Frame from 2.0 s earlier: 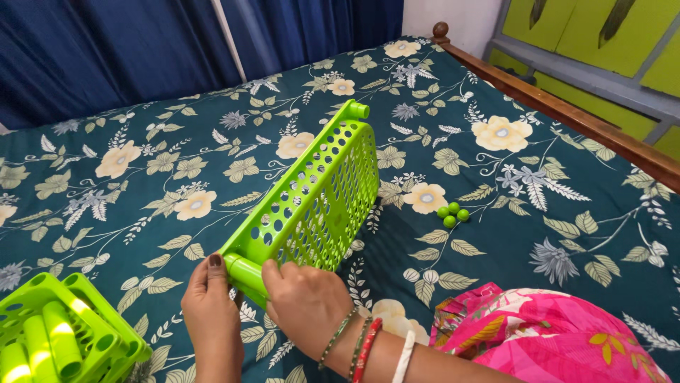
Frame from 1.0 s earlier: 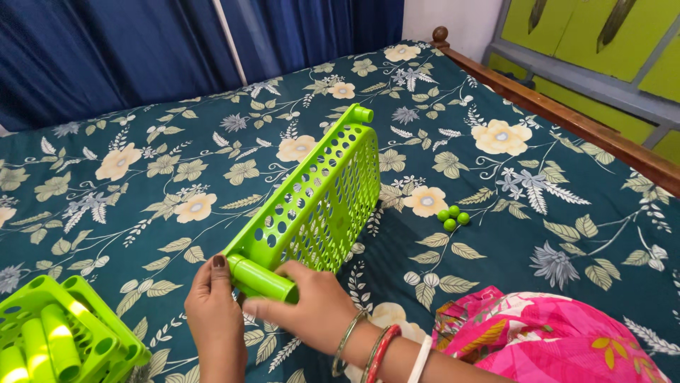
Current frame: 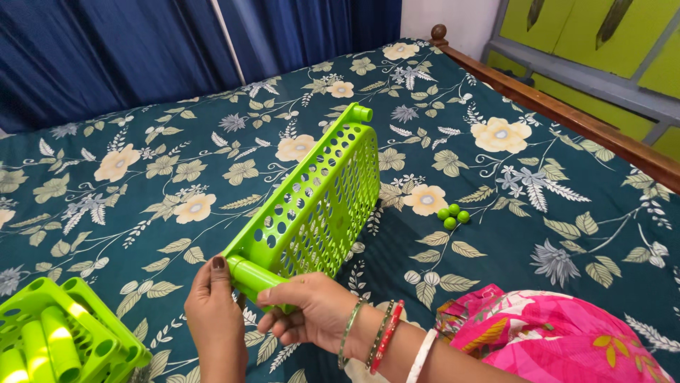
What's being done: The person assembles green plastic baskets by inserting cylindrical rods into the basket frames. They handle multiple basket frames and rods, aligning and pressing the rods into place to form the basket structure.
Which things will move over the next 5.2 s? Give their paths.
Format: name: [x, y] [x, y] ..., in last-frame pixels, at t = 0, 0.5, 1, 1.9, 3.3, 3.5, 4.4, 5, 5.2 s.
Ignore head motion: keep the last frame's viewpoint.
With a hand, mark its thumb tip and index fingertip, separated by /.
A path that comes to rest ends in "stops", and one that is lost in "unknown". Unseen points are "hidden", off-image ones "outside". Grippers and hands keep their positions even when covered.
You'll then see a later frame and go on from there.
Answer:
empty green plastic basket: [319, 204] [318, 205] [317, 203] [319, 202] [318, 199] [320, 198] [360, 214] [369, 214] [361, 225]
short green plastic tube: [262, 283] [259, 282] [262, 284] [265, 282] [263, 282] [270, 285] [306, 278] [320, 276] [317, 278]
left hand: [216, 260]/[232, 260] [216, 263]/[232, 261] [214, 263]/[228, 262] [216, 260]/[231, 260] [215, 262]/[231, 260] [215, 257]/[230, 256] [261, 273]/[252, 264] [292, 286]/[312, 277] [274, 282]/[288, 273]
right hand: [267, 293]/[262, 305] [272, 305]/[268, 265] [262, 299]/[261, 300] [267, 289]/[266, 298] [283, 307]/[258, 283] [277, 302]/[273, 270] [315, 275]/[311, 269] [329, 270]/[325, 265] [328, 271]/[327, 272]

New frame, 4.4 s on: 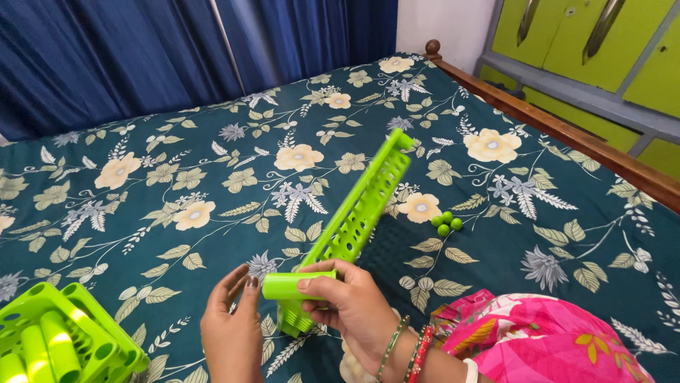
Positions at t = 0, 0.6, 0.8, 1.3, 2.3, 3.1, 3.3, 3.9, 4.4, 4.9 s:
empty green plastic basket: [351, 223] [359, 224] [351, 234] [314, 263] [324, 269] [324, 269] [324, 269] [324, 269] [324, 269] [316, 277]
short green plastic tube: [297, 285] [312, 283] [308, 285] [293, 309] [176, 376] outside outside outside hidden hidden
left hand: [253, 281]/[244, 272] [283, 294]/[303, 285] [265, 289]/[280, 281] [244, 307]/[229, 281] [163, 361]/[163, 347] outside outside outside [236, 320]/[186, 307] [274, 368]/[247, 356]
right hand: [306, 283]/[303, 276] [320, 278]/[316, 273] [319, 278]/[318, 280] [304, 303]/[304, 307] [196, 380]/[193, 363] outside outside outside [338, 320]/[325, 282] [385, 311]/[377, 287]

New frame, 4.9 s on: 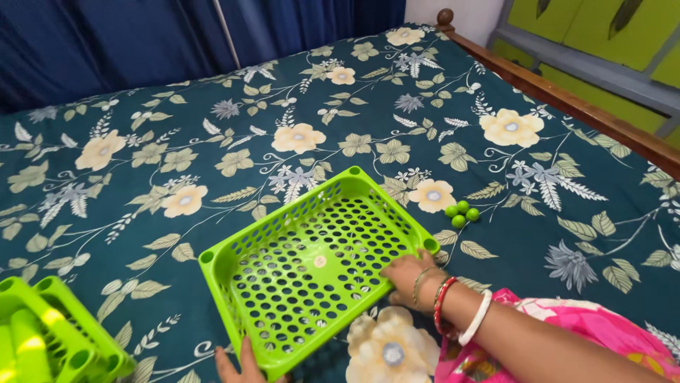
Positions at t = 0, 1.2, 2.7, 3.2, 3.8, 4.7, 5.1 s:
empty green plastic basket: [317, 263] [316, 247] [276, 262] [276, 262] [276, 262] [276, 262] [291, 259]
green plastic basket holding four rods: [30, 338] [30, 338] outside outside [123, 176] [112, 208] [102, 216]
left hand: [272, 359]/[244, 345] [193, 317]/[147, 310] outside outside [127, 313]/[106, 321] [85, 325]/[63, 342] outside
right hand: [393, 303]/[384, 275] [384, 284]/[371, 262] [67, 348]/[106, 320] [67, 316]/[97, 321] [244, 166]/[262, 174] [211, 203]/[224, 174] [224, 359]/[240, 296]

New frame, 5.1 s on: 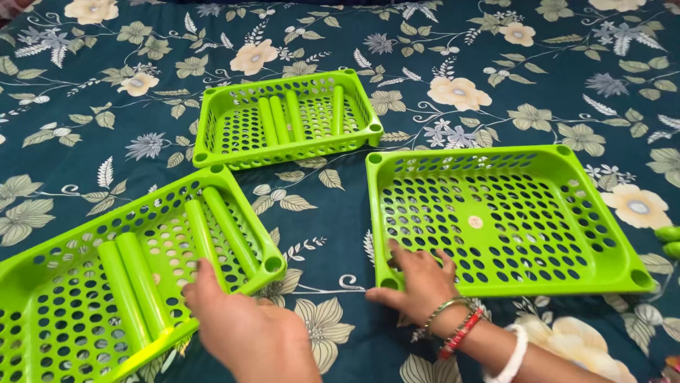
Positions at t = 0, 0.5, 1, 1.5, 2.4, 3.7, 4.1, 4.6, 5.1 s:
empty green plastic basket: [491, 221] [426, 217] [426, 221] [438, 223] [438, 223] [438, 223] [438, 223] [419, 215] [416, 212]
left hand: [194, 266]/[189, 255] [167, 303]/[166, 269] [102, 338]/[108, 285] [98, 339]/[86, 327] [9, 376]/[20, 324] [252, 225]/[256, 231] [322, 234]/[313, 212] [384, 258]/[331, 224] [360, 273]/[309, 248]
right hand: [372, 298]/[391, 242] [319, 312]/[321, 256] [373, 299]/[377, 267] [351, 286]/[356, 241] [327, 265]/[365, 179] [401, 240]/[394, 226] [393, 223]/[382, 235] [362, 259]/[372, 230] [412, 289]/[404, 273]

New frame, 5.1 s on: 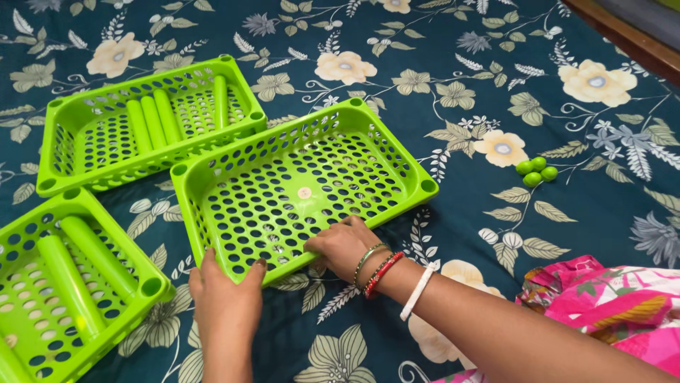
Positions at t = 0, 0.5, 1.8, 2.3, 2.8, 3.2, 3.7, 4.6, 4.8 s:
empty green plastic basket: [304, 191] [312, 182] [303, 192] [331, 174] [308, 191] [299, 189] [317, 187] [366, 175] [372, 174]
short green plastic tube: outside outside outside outside outside outside outside [397, 251] [404, 254]
left hand: [261, 263]/[204, 251] [208, 220]/[161, 203] [232, 226]/[123, 207] [231, 222]/[150, 195] [212, 212]/[169, 195] [218, 215]/[177, 203] [225, 209]/[161, 195] [245, 234]/[262, 224] [245, 238]/[263, 220]
right hand: [318, 266]/[308, 252] [320, 179]/[287, 163] [276, 206]/[269, 122] outside/[78, 368] [228, 293]/[184, 264] [261, 209]/[181, 200] outside [373, 262]/[376, 201] [376, 269]/[380, 210]

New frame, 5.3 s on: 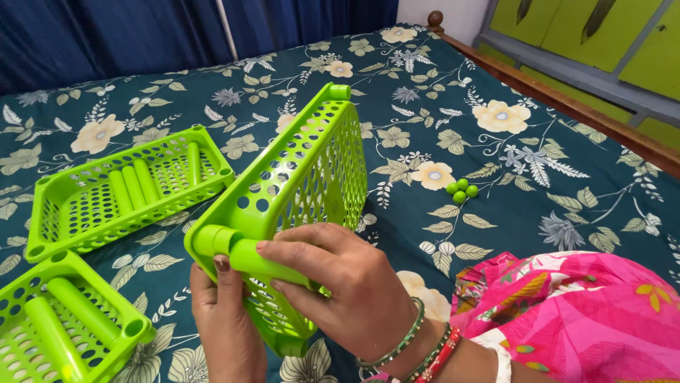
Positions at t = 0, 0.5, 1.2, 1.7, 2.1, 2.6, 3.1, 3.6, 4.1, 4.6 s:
empty green plastic basket: [297, 197] [278, 197] [284, 198] [290, 195] [285, 197] [283, 193] [285, 192] stops
short green plastic tube: [273, 263] [268, 254] [282, 245] [276, 253] [275, 259] [266, 267] [268, 268] [265, 275] [276, 278] [268, 274]
left hand: [220, 259]/[232, 250] [217, 263]/[228, 250] [209, 260]/[229, 237] [216, 261]/[239, 239] [218, 257]/[239, 238] [216, 257]/[231, 241] [220, 264]/[239, 249] [216, 269]/[235, 252] [225, 266]/[248, 253] [220, 265]/[243, 250]
right hand: [280, 283]/[263, 245] [281, 279]/[263, 239] [289, 270]/[282, 229] [291, 280]/[282, 241] [286, 283]/[279, 243] [277, 288]/[268, 246] [263, 280]/[274, 258] [268, 305]/[297, 274] [272, 273]/[295, 302] [282, 303]/[301, 269]

